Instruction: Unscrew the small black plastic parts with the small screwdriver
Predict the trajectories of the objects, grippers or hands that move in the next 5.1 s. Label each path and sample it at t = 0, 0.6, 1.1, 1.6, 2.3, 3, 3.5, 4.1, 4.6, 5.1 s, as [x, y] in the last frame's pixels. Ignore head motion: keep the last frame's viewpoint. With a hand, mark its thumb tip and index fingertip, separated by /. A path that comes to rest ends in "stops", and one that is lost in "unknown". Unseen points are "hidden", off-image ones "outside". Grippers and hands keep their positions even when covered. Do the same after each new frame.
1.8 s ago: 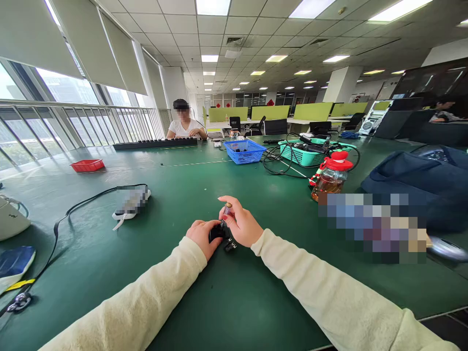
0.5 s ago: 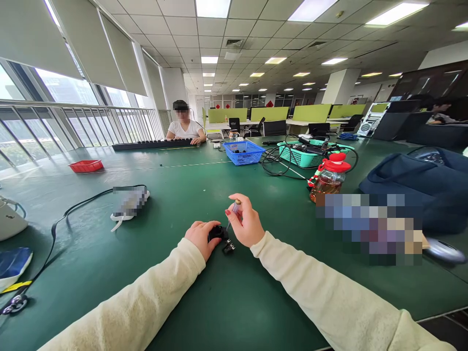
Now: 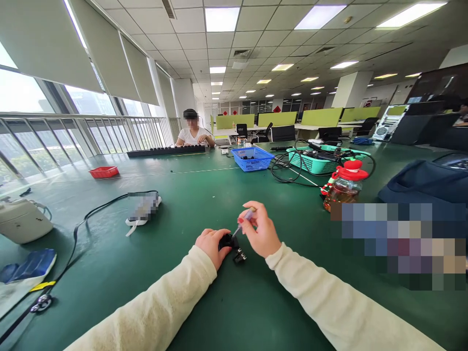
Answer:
small clear-handled screwdriver: [243, 221] [313, 199] [238, 215] [237, 219] [251, 208] [229, 225] [250, 213] [251, 213] [249, 216] [246, 220]
black plastic housing: [229, 241] [230, 242] [228, 240] [230, 241] [231, 238] [229, 240] [229, 240] [232, 247] [208, 248] [175, 248]
flat black plastic cover: hidden hidden hidden hidden hidden hidden [208, 232] [200, 241] [182, 251] hidden
left hand: [225, 247]/[228, 232] [227, 248]/[229, 233] [226, 249]/[229, 233] [228, 245]/[231, 233] [226, 244]/[230, 229] [223, 240]/[230, 233] [206, 247]/[217, 231] [240, 258]/[239, 240] [212, 257]/[216, 253] [134, 243]/[137, 242]
right hand: [239, 217]/[243, 206] [324, 191]/[342, 182] [237, 210]/[235, 198] [234, 218]/[229, 206] [254, 196]/[261, 188] [228, 227]/[219, 216] [255, 206]/[257, 193] [253, 206]/[255, 193] [251, 208]/[252, 195] [247, 211]/[246, 198]

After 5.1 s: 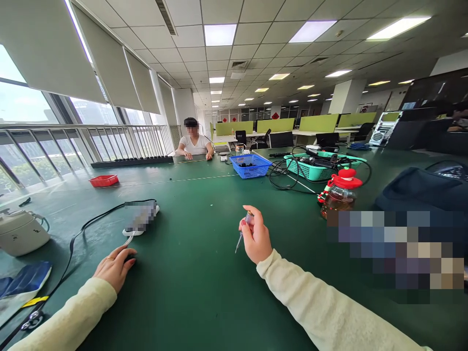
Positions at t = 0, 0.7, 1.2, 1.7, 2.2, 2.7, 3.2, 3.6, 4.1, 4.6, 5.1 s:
black plastic housing: [173, 260] [125, 259] [125, 258] [125, 258] [126, 258] [127, 256] [127, 258] [126, 258] [126, 258] [126, 259] [121, 262]
left hand: [131, 255]/[135, 254] [113, 252]/[122, 241] [120, 252]/[125, 247] [116, 253]/[121, 247] [116, 253]/[126, 247] [118, 254]/[128, 247] [117, 253]/[128, 247] [116, 255]/[125, 245] [115, 255]/[128, 245] [120, 254]/[131, 247] [120, 267]/[112, 250]

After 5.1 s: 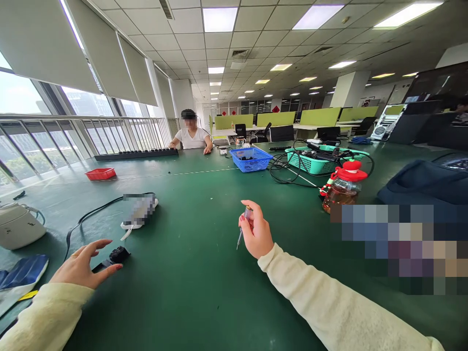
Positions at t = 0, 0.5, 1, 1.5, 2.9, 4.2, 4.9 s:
small clear-handled screwdriver: [243, 226] [242, 227] [198, 281] [255, 221] [249, 229] [255, 225] [252, 220]
black plastic housing: [119, 254] [119, 254] [123, 249] [121, 253] [234, 265] [230, 252] [229, 250]
flat black plastic cover: [102, 265] [90, 258] hidden hidden hidden hidden hidden
left hand: [117, 260]/[109, 243] [94, 254]/[100, 245] [123, 250]/[129, 242] [123, 252]/[130, 245] [239, 271]/[242, 258] [227, 259]/[231, 237] [224, 255]/[228, 239]
right hand: [243, 218]/[241, 204] [243, 218]/[241, 205] [190, 248]/[188, 223] [252, 207]/[255, 196] [247, 222]/[247, 209] [248, 214]/[257, 225] [252, 212]/[260, 208]

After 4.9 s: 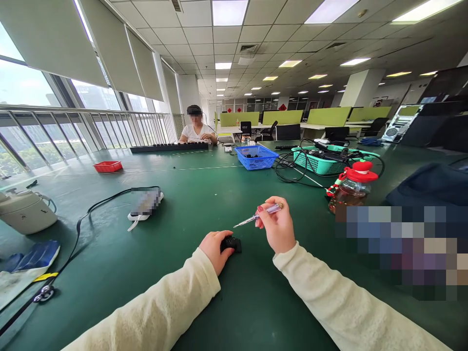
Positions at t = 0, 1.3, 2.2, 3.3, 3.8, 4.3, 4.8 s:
small clear-handled screwdriver: [257, 215] [247, 224] [246, 216] [246, 217] stops
right hand: [258, 208]/[266, 205] [247, 223]/[246, 207] [246, 208]/[249, 194] [247, 200]/[252, 195] [244, 204]/[247, 196] [243, 206]/[250, 205] [246, 206]/[249, 202]

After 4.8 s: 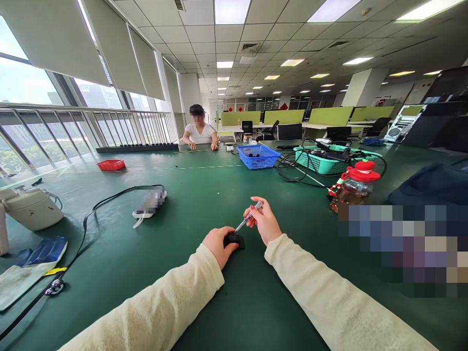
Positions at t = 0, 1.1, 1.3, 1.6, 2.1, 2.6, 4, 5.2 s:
small clear-handled screwdriver: [248, 217] [254, 218] [247, 218] [238, 218] [248, 216] [243, 214] [242, 222] [253, 222]
left hand: [234, 245]/[234, 232] [231, 247]/[234, 231] [231, 245]/[233, 230] [229, 246]/[234, 230] [225, 245]/[232, 230] [227, 244]/[232, 229] [226, 245]/[231, 229] [227, 236]/[237, 226]
right hand: [249, 204]/[252, 201] [255, 199]/[257, 196] [245, 210]/[247, 195] [236, 221]/[230, 204] [249, 208]/[247, 194] [244, 215]/[241, 196] [236, 225]/[236, 210] [251, 220]/[259, 203]

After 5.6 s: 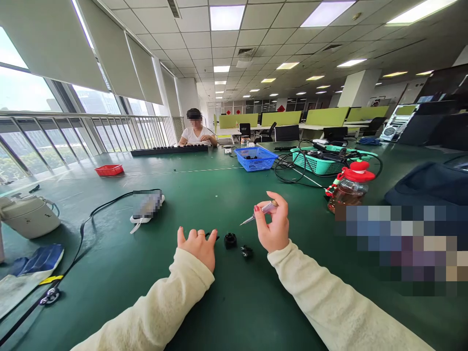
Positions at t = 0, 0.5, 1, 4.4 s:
black plastic housing: [230, 240] [233, 245] [238, 246] [116, 252]
flat black plastic cover: [211, 236] [205, 248] [205, 248] hidden
left hand: [207, 245]/[215, 232] [248, 271]/[250, 239] [240, 253]/[244, 249] [110, 243]/[102, 255]
right hand: [257, 208]/[266, 194] [260, 205]/[269, 192] [267, 200]/[276, 191] [252, 211]/[256, 197]

